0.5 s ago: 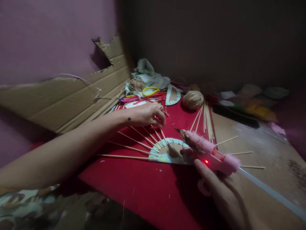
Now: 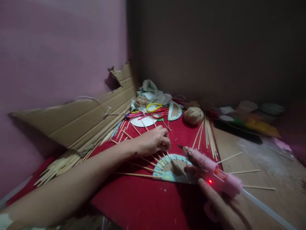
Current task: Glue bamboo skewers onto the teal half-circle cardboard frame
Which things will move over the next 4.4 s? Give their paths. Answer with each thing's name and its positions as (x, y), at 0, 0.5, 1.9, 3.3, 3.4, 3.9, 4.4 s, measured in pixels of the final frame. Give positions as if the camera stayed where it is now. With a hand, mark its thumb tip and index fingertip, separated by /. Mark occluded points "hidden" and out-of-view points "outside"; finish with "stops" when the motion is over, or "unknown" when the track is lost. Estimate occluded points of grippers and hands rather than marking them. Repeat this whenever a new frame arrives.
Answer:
pink hot glue gun: (214, 172) (213, 173) (210, 184) (213, 176) (220, 178) (287, 168) (302, 168)
bamboo skewer: (198, 134) (198, 134) (198, 134) (198, 134) (198, 134) (198, 134) (201, 127)
left hand: (168, 150)/(165, 153) (168, 151)/(165, 154) (171, 152)/(169, 153) (171, 156)/(168, 155) (171, 153)/(168, 154) (197, 136)/(195, 134) (206, 130)/(202, 124)

